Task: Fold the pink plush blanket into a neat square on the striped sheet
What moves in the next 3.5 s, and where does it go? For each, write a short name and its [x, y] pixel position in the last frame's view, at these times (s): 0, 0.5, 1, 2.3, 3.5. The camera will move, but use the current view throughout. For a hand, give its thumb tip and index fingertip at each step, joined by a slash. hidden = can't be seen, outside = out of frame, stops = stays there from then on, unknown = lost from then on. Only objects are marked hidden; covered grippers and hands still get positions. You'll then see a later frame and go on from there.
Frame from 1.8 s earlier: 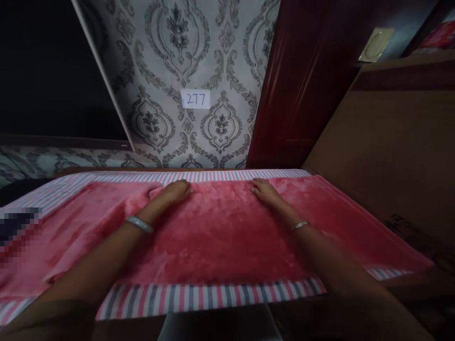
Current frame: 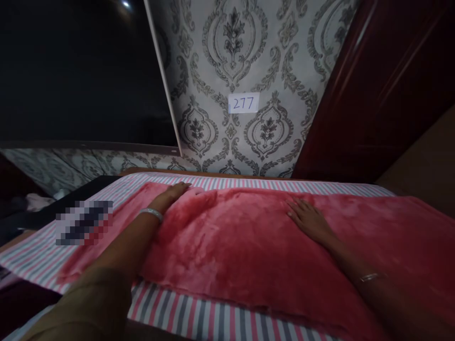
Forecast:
pink plush blanket: [263, 239] [261, 239] [272, 239] [285, 238] [290, 250]
left hand: [187, 191]/[190, 189] [162, 180]/[163, 179] [230, 209]/[231, 196] [81, 260]/[80, 261] [142, 173]/[144, 165]
right hand: [288, 212]/[286, 201] [288, 212]/[285, 201] [291, 211]/[288, 200] [282, 244]/[276, 226] [280, 242]/[274, 225]

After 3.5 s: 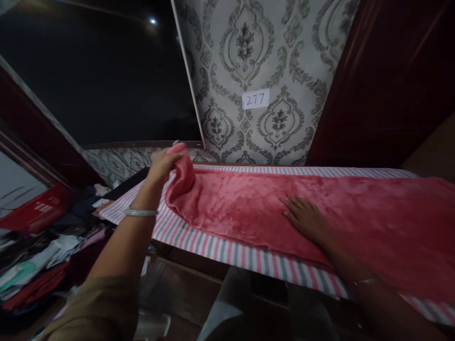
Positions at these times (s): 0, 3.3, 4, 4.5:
pink plush blanket: [288, 210] [278, 206] [292, 211] [292, 211]
left hand: [182, 155]/[182, 151] [221, 213]/[232, 203] [244, 234]/[255, 225] [245, 235]/[251, 221]
right hand: [284, 211]/[281, 200] [237, 156]/[236, 145] [255, 175]/[255, 163] [239, 179]/[241, 166]

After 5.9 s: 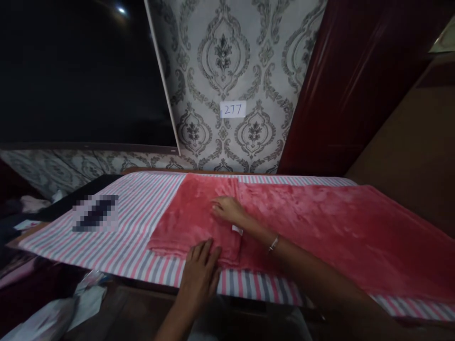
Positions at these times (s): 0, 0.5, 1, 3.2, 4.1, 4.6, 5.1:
pink plush blanket: [270, 220] [267, 220] [265, 222] [270, 220] [253, 208] [245, 216] [238, 225]
left hand: [215, 264]/[221, 248] [211, 233]/[217, 231] [201, 188]/[196, 181] [174, 224]/[170, 223] [165, 230]/[158, 219] [123, 239]/[118, 222] [130, 233]/[120, 221]
right hand: [213, 206]/[208, 201] [211, 203]/[214, 191] [211, 203]/[213, 191] [220, 196]/[218, 180] [202, 187]/[203, 186] [176, 186]/[178, 182] [210, 188]/[211, 179]

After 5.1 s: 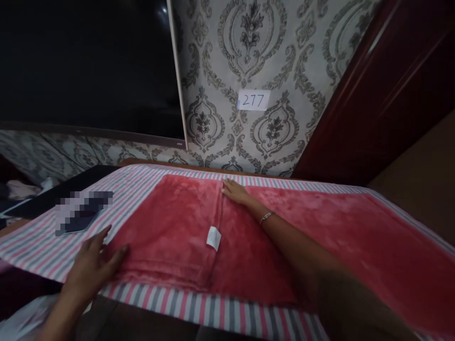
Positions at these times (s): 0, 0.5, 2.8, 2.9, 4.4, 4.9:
pink plush blanket: [252, 237] [258, 236] [247, 227] [259, 232] [263, 228] [246, 222]
left hand: [124, 240]/[113, 224] [206, 243]/[204, 226] [246, 182]/[234, 173] [251, 195]/[242, 181] [256, 257]/[254, 228] [234, 227]/[230, 206]
right hand: [220, 189]/[221, 179] [247, 210]/[245, 196] unknown

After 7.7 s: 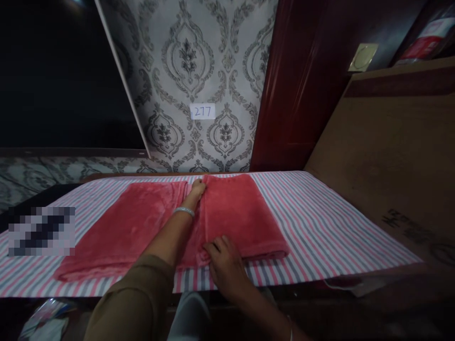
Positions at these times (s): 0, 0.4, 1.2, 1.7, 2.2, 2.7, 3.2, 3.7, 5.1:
pink plush blanket: [196, 222] [186, 220] [191, 218] [191, 218] [190, 216] [190, 215] [194, 210] [197, 210] [187, 225]
right hand: [214, 259]/[201, 250] [202, 258]/[194, 251] [272, 252]/[284, 224] [269, 248]/[279, 222] [284, 251]/[279, 231] [281, 252]/[276, 229] [278, 258]/[276, 227] [274, 259]/[276, 229] [287, 254]/[282, 233]

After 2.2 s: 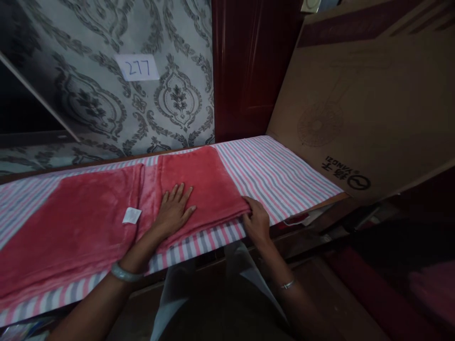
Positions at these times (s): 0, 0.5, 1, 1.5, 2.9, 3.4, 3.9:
pink plush blanket: [146, 204] [146, 202] [151, 197] [155, 196] [146, 214] [151, 211] [148, 214]
left hand: [193, 206]/[191, 188] [190, 202]/[190, 189] [212, 144]/[207, 148] [215, 150]/[209, 152] [186, 175]/[184, 165] [132, 221]/[126, 205] [127, 241]/[128, 222]
right hand: [246, 213]/[241, 196] [244, 214]/[239, 196] [243, 219]/[238, 194] [240, 221]/[238, 196] [247, 215]/[242, 198] [172, 252]/[161, 231] [172, 254]/[162, 231]

